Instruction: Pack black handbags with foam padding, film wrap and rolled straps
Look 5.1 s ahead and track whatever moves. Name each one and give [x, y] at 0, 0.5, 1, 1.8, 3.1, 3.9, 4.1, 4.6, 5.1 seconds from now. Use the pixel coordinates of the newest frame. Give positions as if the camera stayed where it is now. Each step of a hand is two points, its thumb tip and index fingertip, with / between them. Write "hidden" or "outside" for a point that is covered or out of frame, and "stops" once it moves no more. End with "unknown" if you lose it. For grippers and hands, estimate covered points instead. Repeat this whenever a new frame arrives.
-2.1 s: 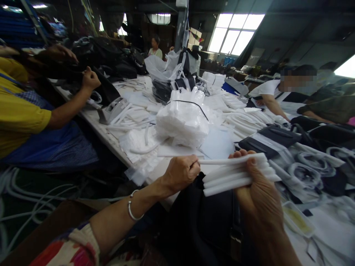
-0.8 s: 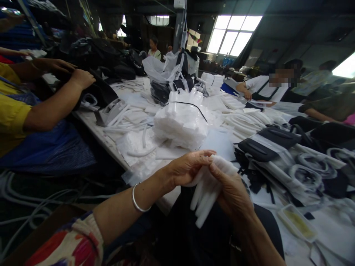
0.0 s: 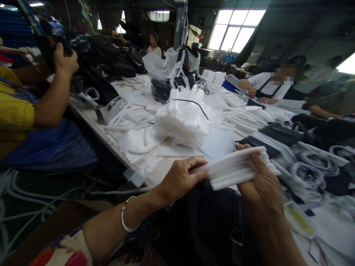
bundle of short white foam tubes: [239, 168] [239, 169] [249, 178] [210, 182] [240, 164] [270, 184] [279, 190] [293, 199] [264, 192]
long white foam tube: [130, 191] [131, 191] [168, 185] [106, 197] [134, 194] [164, 183] [118, 198] hidden hidden
black handbag with gold buckle: [217, 224] [217, 224] [217, 224] [217, 224] [217, 224] [217, 224] [217, 224] [217, 224] [258, 214]
left hand: [209, 175]/[211, 165] [201, 167]/[202, 174] [181, 135]/[183, 138] [218, 150]/[218, 139] [207, 180]/[208, 173] [177, 135]/[178, 139] [142, 197]/[143, 194] [202, 167]/[200, 164] [222, 175]/[221, 171]
right hand: [251, 148]/[250, 148] [252, 149]/[250, 150] [255, 155]/[253, 157] [210, 160]/[210, 151] [244, 147]/[250, 150] unknown

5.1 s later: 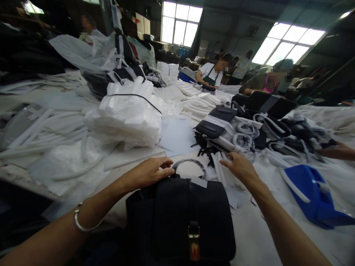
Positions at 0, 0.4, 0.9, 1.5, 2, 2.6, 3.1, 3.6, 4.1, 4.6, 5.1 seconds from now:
short white foam tube: hidden hidden [210, 152] [183, 164] [179, 166] [176, 168] [176, 165] [175, 166] [192, 155] [182, 156] [182, 156]
black handbag with gold buckle: [184, 219] [189, 218] [190, 219] [181, 218] [186, 215] [187, 218] [185, 216] [187, 223] [177, 215] stops
thin beige paper strip: hidden hidden hidden hidden hidden hidden hidden hidden hidden [268, 213] [275, 213]
left hand: [174, 170]/[176, 165] [172, 173]/[173, 173] [174, 174]/[170, 175] [173, 177]/[175, 176] [173, 177]/[173, 175] [170, 177]/[172, 171] [170, 178]/[176, 168] [174, 181]/[176, 176] [175, 176]/[176, 174] [174, 178]/[174, 175] unknown
right hand: [221, 161]/[226, 156] [223, 167]/[226, 161] [219, 159]/[217, 155] [191, 166]/[189, 167] [188, 159]/[185, 168] [183, 160]/[182, 166] [182, 166]/[182, 168] [181, 164]/[181, 167] [200, 164]/[194, 159] [259, 200]/[256, 198] [259, 199]/[255, 196]

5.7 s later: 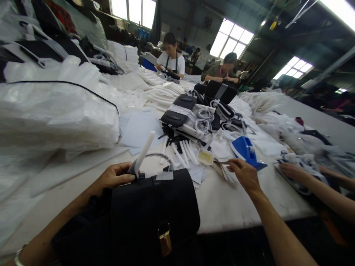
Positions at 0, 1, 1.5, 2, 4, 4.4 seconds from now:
thin beige paper strip: [222, 166] [217, 171] [220, 172] [217, 178] [217, 181] [218, 177]
right hand: [228, 163]/[226, 163] [218, 180]/[224, 182] [225, 170]/[225, 171] [221, 193]/[222, 195] [226, 197]/[224, 195] [227, 191]/[224, 193]

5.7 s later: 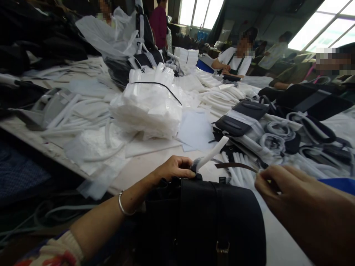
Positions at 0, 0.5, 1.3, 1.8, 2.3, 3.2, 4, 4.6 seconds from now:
short white foam tube: [212, 152] [219, 156] [217, 156] [219, 157] [218, 157] stops
thin beige paper strip: [236, 166] [208, 170] [203, 174] [204, 176] [195, 178] [192, 174] [180, 175] [211, 184]
left hand: [197, 176]/[196, 172] [197, 178]/[199, 172] [195, 176]/[196, 172] [196, 178]/[196, 173] [195, 177]/[189, 175] [193, 178]/[185, 175] [189, 177]/[191, 178] [199, 177]/[189, 171]
right hand: [265, 189]/[268, 197] [201, 171]/[196, 171] [202, 173]/[194, 174] [203, 175]/[197, 173] [195, 176]/[194, 178] [193, 174]/[194, 178] [196, 173]/[193, 175] [194, 172]/[196, 177]

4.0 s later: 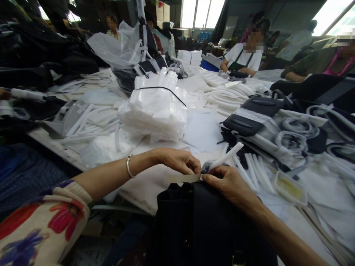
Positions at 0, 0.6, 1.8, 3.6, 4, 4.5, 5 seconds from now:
short white foam tube: [226, 156] [225, 156] [219, 156] [214, 152] [215, 153] [217, 153] [220, 152]
black handbag with gold buckle: [214, 224] [215, 225] [214, 228] [211, 212] [218, 208] [219, 218] [221, 230]
thin beige paper strip: [187, 178] [220, 188] [203, 177] [201, 172] [204, 173] stops
left hand: [197, 180]/[198, 181] [207, 180]/[196, 174] [206, 180]/[200, 177] [208, 174]/[201, 170] [210, 172]/[203, 167] unknown
right hand: [203, 176]/[201, 177] [201, 175]/[205, 180] [207, 177]/[207, 182] outside outside unknown

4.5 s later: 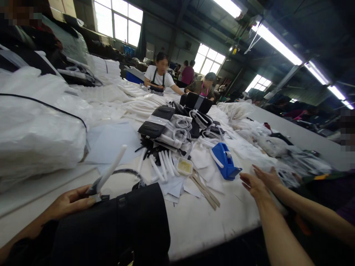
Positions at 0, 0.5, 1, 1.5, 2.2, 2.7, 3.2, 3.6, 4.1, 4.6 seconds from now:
short white foam tube: [112, 168] [113, 167] [112, 167] [112, 168] [110, 167] [107, 174] [108, 170] [112, 173] [121, 169] [122, 171]
black handbag with gold buckle: [111, 244] [108, 260] [93, 261] [93, 262] [97, 261] [93, 264] [92, 265] outside outside outside
thin beige paper strip: [93, 202] [92, 204] [91, 203] [92, 205] [90, 206] [86, 209] [87, 209] [87, 212] [92, 208] [88, 212]

